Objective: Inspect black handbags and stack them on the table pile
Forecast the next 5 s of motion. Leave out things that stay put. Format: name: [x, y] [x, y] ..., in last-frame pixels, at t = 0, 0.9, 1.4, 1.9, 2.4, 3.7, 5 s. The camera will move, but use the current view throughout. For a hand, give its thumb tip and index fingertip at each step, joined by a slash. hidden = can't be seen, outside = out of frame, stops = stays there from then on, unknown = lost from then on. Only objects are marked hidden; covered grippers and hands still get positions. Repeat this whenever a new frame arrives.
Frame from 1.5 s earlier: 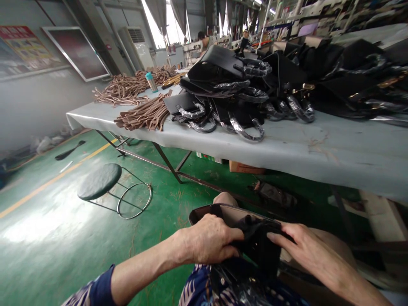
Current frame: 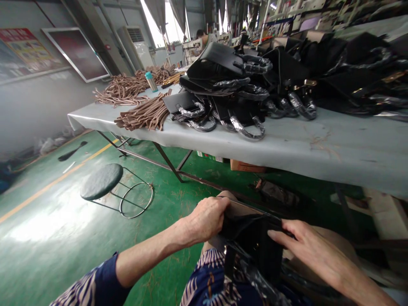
black handbag with plastic-wrapped handles: [251, 249] [250, 246] [250, 244] [247, 237] [244, 234] [244, 233] [244, 238]
left hand: [221, 215]/[229, 215] [231, 239]/[232, 230] [227, 216]/[227, 223] [223, 209]/[224, 215] [221, 205]/[222, 210] [223, 206]/[223, 211] [229, 209]/[231, 214]
right hand: [267, 232]/[271, 243] [267, 227]/[275, 240] [270, 229]/[272, 234] [258, 216]/[254, 205] [255, 210]/[249, 209] unknown

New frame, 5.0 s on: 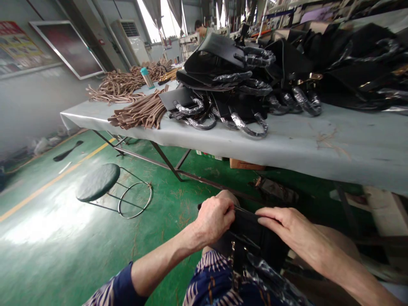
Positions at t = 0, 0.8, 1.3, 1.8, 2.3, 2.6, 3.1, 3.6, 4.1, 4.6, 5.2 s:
black handbag with plastic-wrapped handles: [247, 243] [242, 246] [242, 245] [242, 243] [243, 246] [243, 245] [244, 242] [242, 242] [237, 243] [236, 240] [235, 240]
left hand: [231, 212]/[232, 217] [225, 223]/[225, 212] [216, 216]/[213, 217] [216, 203]/[212, 210] [220, 204]/[217, 211] [217, 201]/[214, 207] [218, 202]/[214, 209] [223, 209]/[214, 208] [205, 218]/[213, 200] [207, 209]/[209, 205] [204, 206]/[206, 207]
right hand: [260, 218]/[256, 225] [244, 207]/[245, 214] [243, 207]/[244, 215] [240, 206]/[242, 211] [234, 210]/[230, 204] [231, 217]/[229, 198] [231, 205]/[237, 207] [228, 200]/[235, 206] [223, 202]/[218, 200] [219, 199]/[220, 204] [218, 198]/[217, 198]

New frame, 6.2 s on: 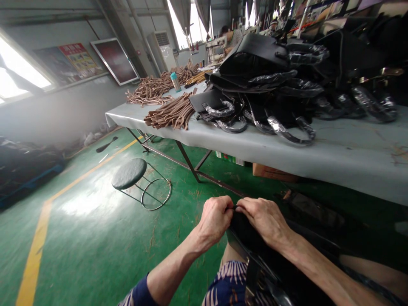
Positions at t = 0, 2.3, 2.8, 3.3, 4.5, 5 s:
black handbag with plastic-wrapped handles: [266, 258] [270, 274] [263, 270] stops
left hand: [228, 212]/[230, 213] [232, 254]/[230, 240] [233, 231]/[235, 234] [230, 230]/[232, 234] [231, 230]/[246, 234] [245, 230]/[251, 233]
right hand: [238, 206]/[239, 212] [299, 257]/[302, 271] [289, 248]/[289, 255] [284, 249]/[281, 252] unknown

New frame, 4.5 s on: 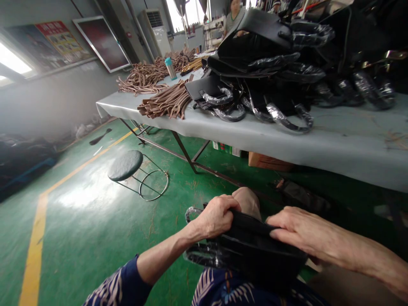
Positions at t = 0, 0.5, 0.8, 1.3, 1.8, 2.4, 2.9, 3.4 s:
black handbag with plastic-wrapped handles: [256, 249] [256, 250] [256, 249] [258, 251] [256, 252] [252, 257] [252, 246] [252, 248]
left hand: [227, 216]/[242, 218] [240, 215]/[246, 218] [240, 213]/[244, 216] [253, 223]/[249, 220] [253, 218]/[254, 218] [253, 219]/[251, 224] [219, 221]/[223, 207] [218, 226]/[223, 212]

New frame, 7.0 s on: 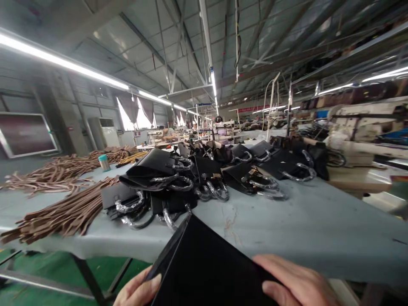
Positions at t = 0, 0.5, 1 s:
black handbag with plastic-wrapped handles: hidden [213, 176] [241, 184]

